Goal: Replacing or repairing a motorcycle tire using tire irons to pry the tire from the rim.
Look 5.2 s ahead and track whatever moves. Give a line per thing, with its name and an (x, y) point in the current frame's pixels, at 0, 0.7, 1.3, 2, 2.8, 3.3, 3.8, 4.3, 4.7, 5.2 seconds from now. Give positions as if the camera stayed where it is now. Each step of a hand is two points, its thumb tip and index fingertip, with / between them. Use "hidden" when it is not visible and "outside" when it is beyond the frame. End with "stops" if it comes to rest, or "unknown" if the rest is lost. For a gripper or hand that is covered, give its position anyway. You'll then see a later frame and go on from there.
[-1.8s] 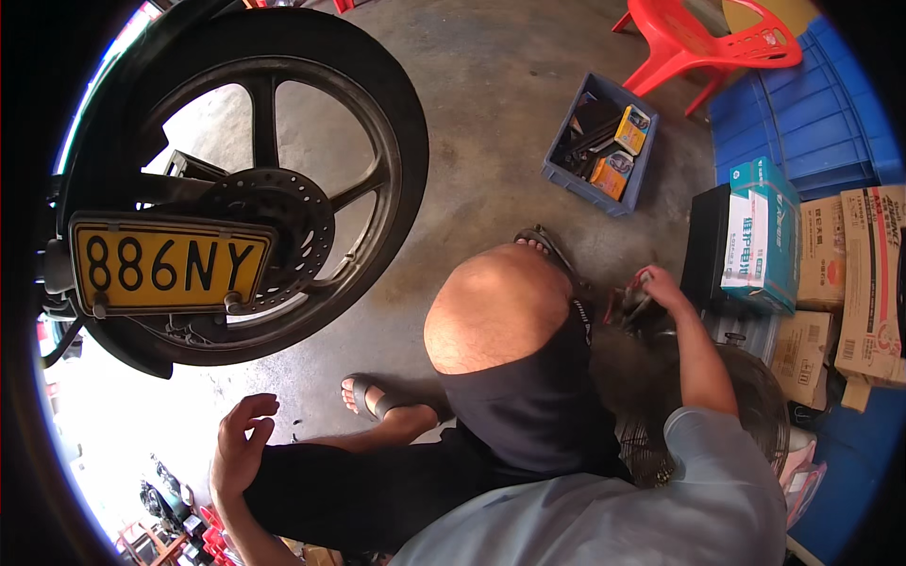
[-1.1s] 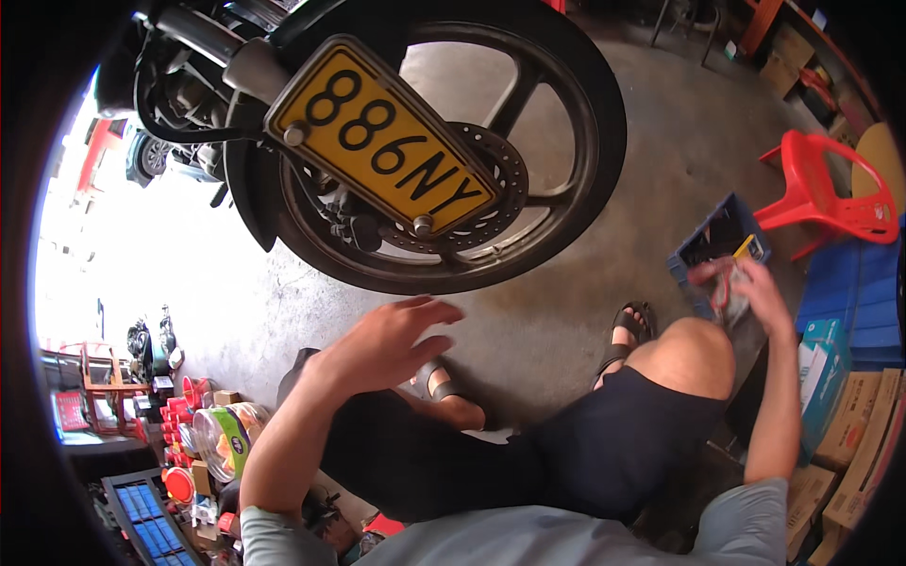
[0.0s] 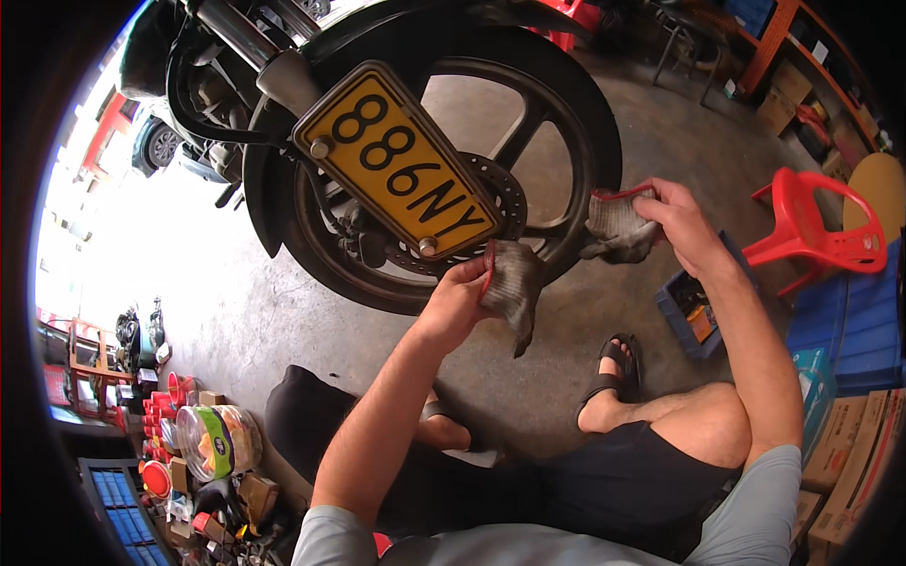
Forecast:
left hand: (496, 271)/(512, 264) (480, 277)/(508, 255) (576, 286)/(564, 274) (571, 307)/(581, 297) (558, 294)/(582, 300) (566, 271)/(564, 270) (550, 260)/(577, 283) (569, 295)/(574, 306) (552, 286)/(563, 300) (594, 303)/(592, 318)
right hand: (639, 205)/(629, 205) (643, 250)/(621, 235) (573, 283)/(576, 274) (574, 304)/(580, 293) (552, 350)/(554, 336) (562, 361)/(567, 343) (572, 271)/(568, 271) (575, 282)/(571, 278) (564, 285)/(558, 280) (578, 272)/(567, 271)

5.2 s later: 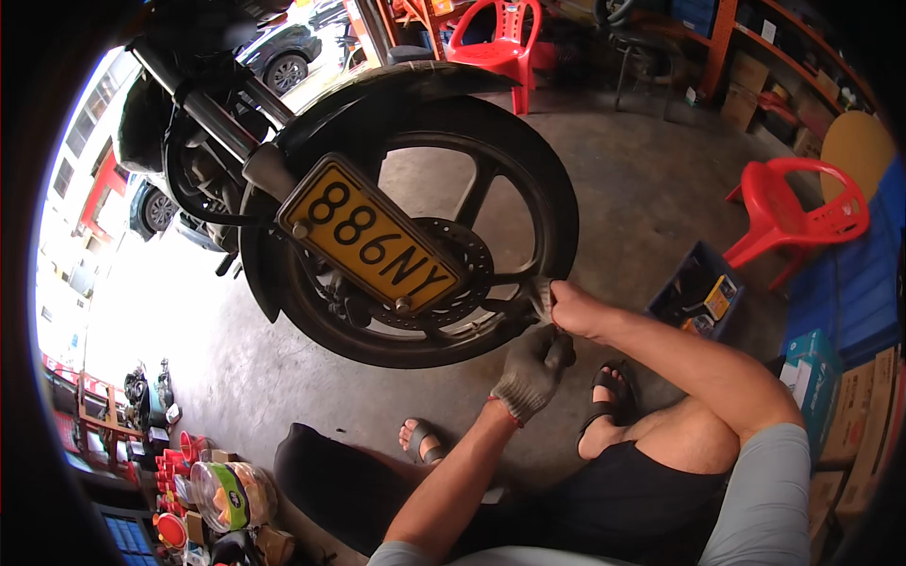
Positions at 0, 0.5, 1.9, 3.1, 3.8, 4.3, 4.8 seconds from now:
motorcycle front wheel with tire: (428, 236) (428, 236) (421, 238) (411, 242) (405, 247) (402, 248) (397, 249)
left hand: (561, 335)/(563, 349) (572, 346)/(575, 359) (560, 334)/(564, 327) (534, 200)/(522, 190) (545, 234)/(522, 222) (540, 293)/(519, 276) (529, 321)/(512, 300)
right hand: (547, 310)/(537, 310) (553, 317)/(554, 314) (555, 164)/(560, 143) (555, 218)/(548, 190) (553, 239)/(557, 224) (552, 211)/(546, 183) (546, 243)/(548, 221)

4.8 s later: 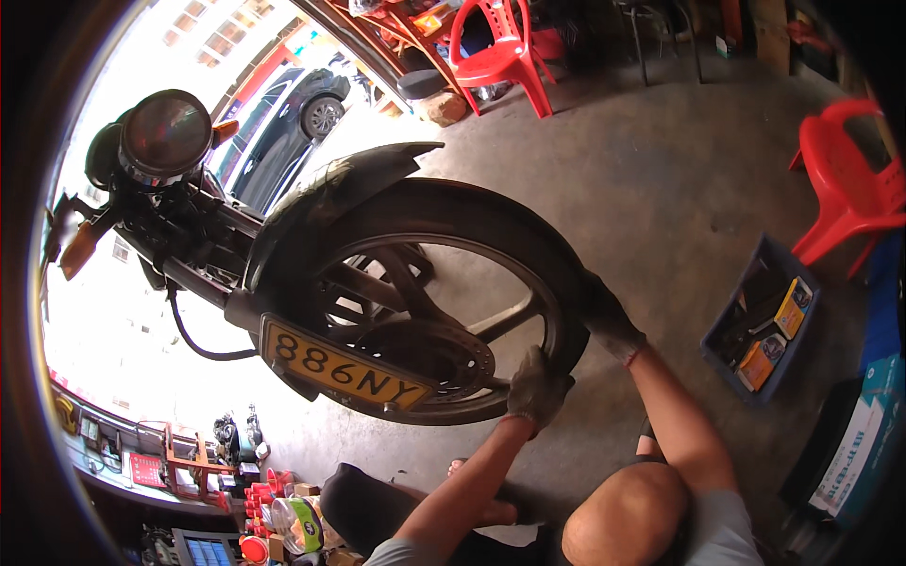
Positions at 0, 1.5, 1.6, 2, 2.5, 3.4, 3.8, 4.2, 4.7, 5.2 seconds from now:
left hand: (564, 377)/(546, 354) (584, 296)/(550, 273) (584, 294)/(550, 272) (570, 302)/(551, 280) (579, 295)/(558, 271) (583, 303)/(566, 279) (588, 315)/(561, 300) (581, 325)/(555, 321) (529, 271)/(512, 249) (552, 279)/(537, 262)
right hand: (564, 300)/(571, 266) (576, 313)/(584, 290) (577, 313)/(584, 291) (561, 309)/(571, 279) (568, 318)/(582, 291) (575, 331)/(579, 298) (565, 284)/(565, 245) (564, 289)/(571, 262) (556, 272)/(553, 235) (556, 305)/(567, 265)

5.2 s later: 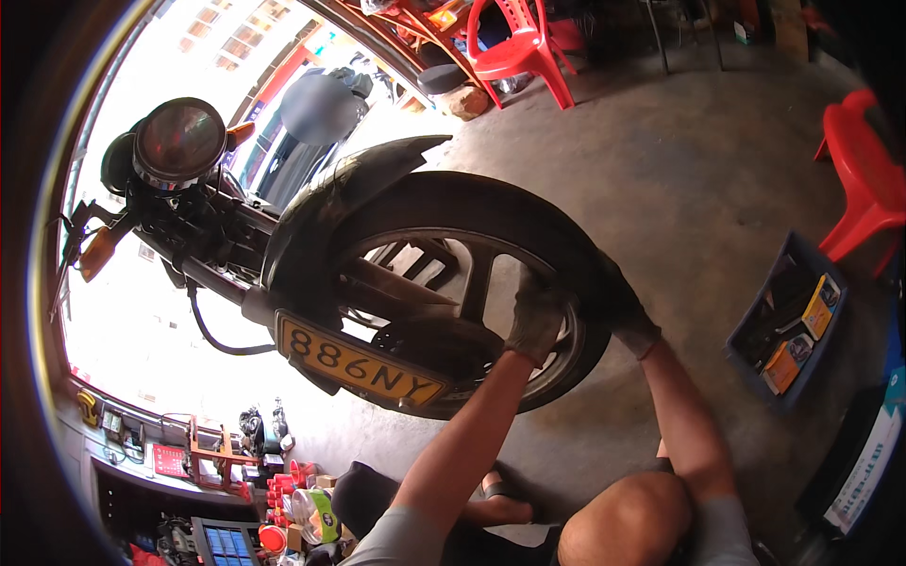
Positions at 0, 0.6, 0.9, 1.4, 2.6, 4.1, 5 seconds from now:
left hand: (569, 276)/(553, 259) (584, 316)/(575, 286) (586, 345)/(577, 319) (558, 326)/(545, 302) (589, 316)/(573, 288) (591, 354)/(571, 332) (546, 393)/(541, 374)
right hand: (573, 302)/(584, 261) (594, 324)/(597, 297) (585, 296)/(586, 261) (584, 309)/(590, 273) (579, 314)/(595, 291) (555, 261)/(560, 226) (573, 267)/(576, 225)

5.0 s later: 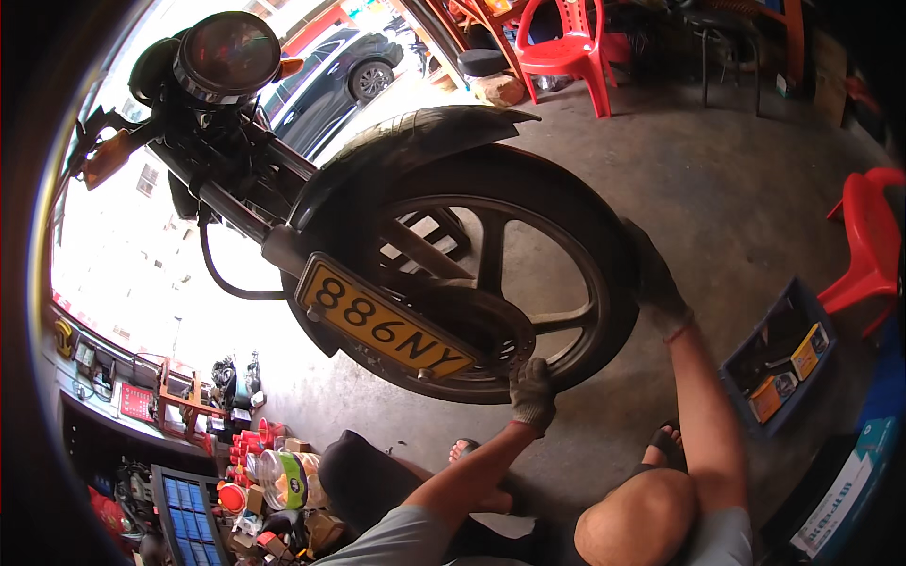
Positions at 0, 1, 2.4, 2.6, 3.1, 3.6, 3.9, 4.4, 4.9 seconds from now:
long dark tire iron: hidden hidden hidden hidden hidden hidden (770, 347) (702, 335) (711, 342)
steel tire iron: hidden hidden hidden hidden hidden hidden (766, 346) (696, 336) (694, 343)
steel tire iron: hidden hidden hidden hidden hidden hidden (761, 341) (690, 337) (679, 339)
left hand: (548, 386)/(547, 365) (573, 442)/(577, 425) (541, 424)/(541, 409) (522, 407)/(520, 400) (502, 406)/(499, 406) (510, 408)/(505, 406) (527, 406)/(521, 402) (518, 405)/(520, 402) (495, 395)/(494, 396)
right hand: (613, 266)/(622, 228) (625, 258)/(627, 236) (635, 337)/(642, 321) (734, 332)/(737, 331) (752, 351)/(775, 359) (768, 358)/(769, 358) (744, 373)/(752, 364) (702, 380)/(708, 378) (710, 379)/(716, 377)

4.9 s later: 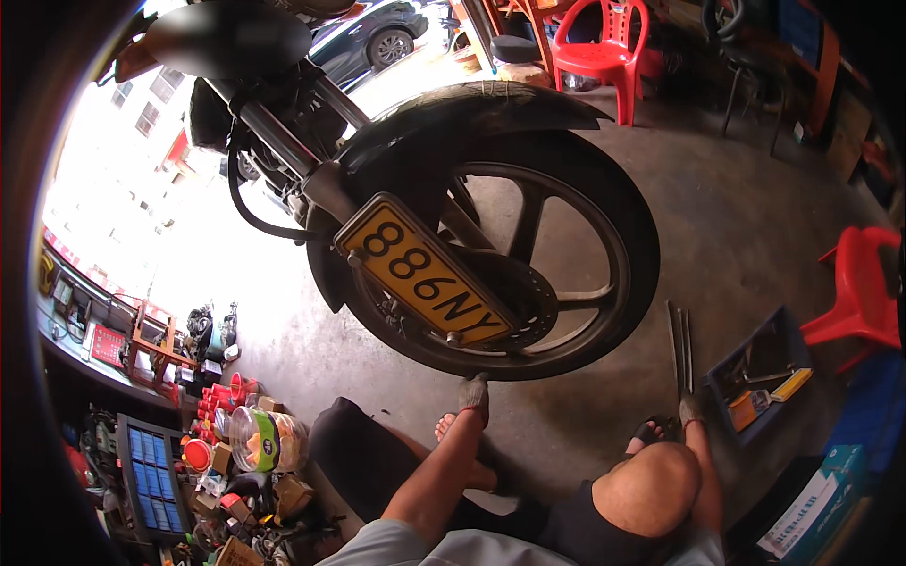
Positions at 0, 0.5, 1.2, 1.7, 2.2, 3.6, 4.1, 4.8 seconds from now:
motorcycle front wheel with tire: (498, 262) (502, 261) (508, 263) (510, 259) (511, 257) (511, 260) (512, 257) (521, 260)
long dark tire iron: (689, 354) (698, 352) (675, 365) (660, 371) (659, 367) (616, 407) stops
left hand: (485, 375)/(483, 376) (484, 386)/(474, 384) (553, 389)/(551, 377) (607, 347)/(591, 321) (597, 349)/(581, 326) (570, 361)/(558, 337) (560, 365)/(554, 339) (595, 334)/(587, 305)
right hand: (686, 387)/(692, 386) (691, 370)/(690, 376) (668, 383)/(666, 385) (665, 381)/(661, 389) (655, 377)/(658, 376) (661, 390)/(666, 385) (670, 403)/(677, 393) (682, 347)/(682, 342)

